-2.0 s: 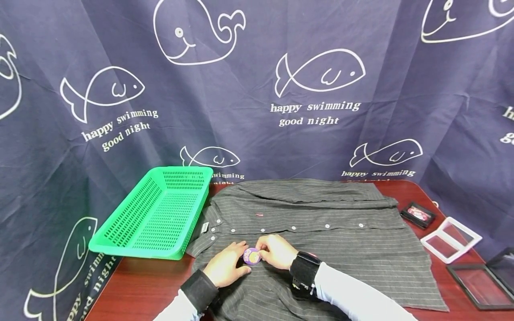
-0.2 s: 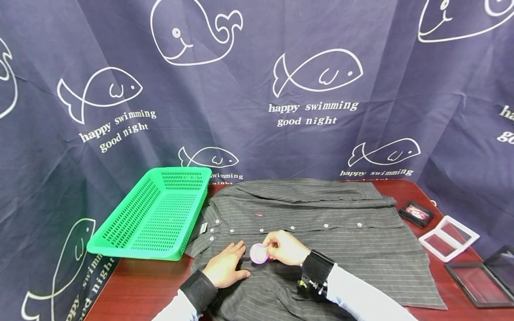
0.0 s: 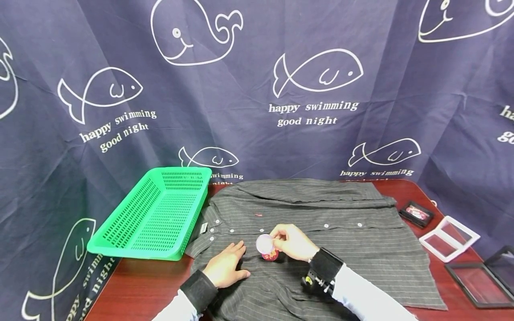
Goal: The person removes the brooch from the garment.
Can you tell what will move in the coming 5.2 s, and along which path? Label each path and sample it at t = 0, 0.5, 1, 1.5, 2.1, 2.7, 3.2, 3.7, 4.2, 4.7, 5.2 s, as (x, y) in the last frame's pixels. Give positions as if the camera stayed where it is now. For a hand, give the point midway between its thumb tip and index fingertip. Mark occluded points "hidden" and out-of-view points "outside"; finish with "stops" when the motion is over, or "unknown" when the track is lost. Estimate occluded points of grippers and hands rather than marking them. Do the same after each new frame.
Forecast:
round purple brooch: (265, 243) (282, 219) (295, 207) (299, 205) (298, 209) (295, 210) (292, 211) (288, 211) (283, 215) (278, 218) (276, 218)
right hand: (277, 244) (294, 221) (306, 208) (310, 207) (310, 211) (306, 212) (304, 213) (302, 215) (295, 220) (292, 224) (289, 226)

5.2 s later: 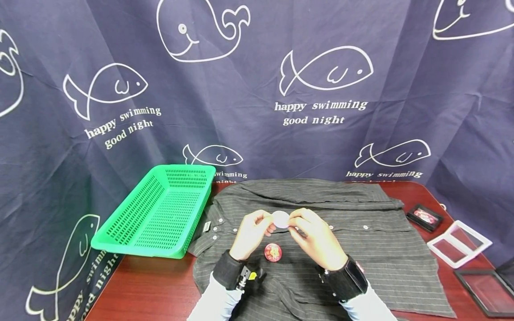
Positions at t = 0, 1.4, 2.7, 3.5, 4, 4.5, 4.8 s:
round purple brooch: (280, 219) (290, 220) stops
left hand: (280, 222) (289, 224) stops
right hand: (294, 227) (299, 217) (298, 222) (298, 221) (297, 221) (296, 220) (299, 217)

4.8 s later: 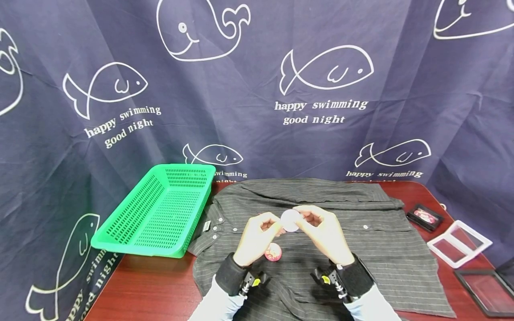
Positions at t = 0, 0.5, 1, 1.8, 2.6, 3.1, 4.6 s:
round purple brooch: (291, 220) (287, 218) (284, 214) (285, 215) (287, 217) (302, 211) (395, 222)
left hand: (289, 226) (285, 224) (282, 221) (284, 222) (285, 222) (281, 220) (273, 252)
right hand: (299, 216) (306, 211) (300, 217) (298, 220) (301, 222) (314, 215) (405, 230)

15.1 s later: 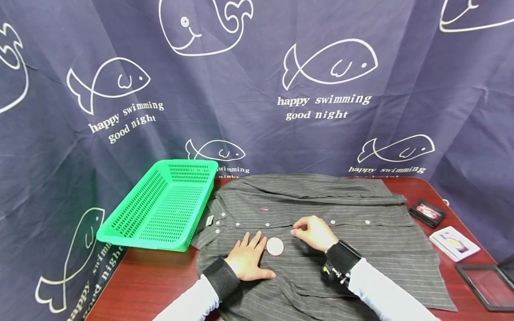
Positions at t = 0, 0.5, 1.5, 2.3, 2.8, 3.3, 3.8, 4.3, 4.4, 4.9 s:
right hand: (298, 232) (288, 242) (286, 248) (288, 246) (288, 244) (288, 244) (288, 245) (286, 246) stops

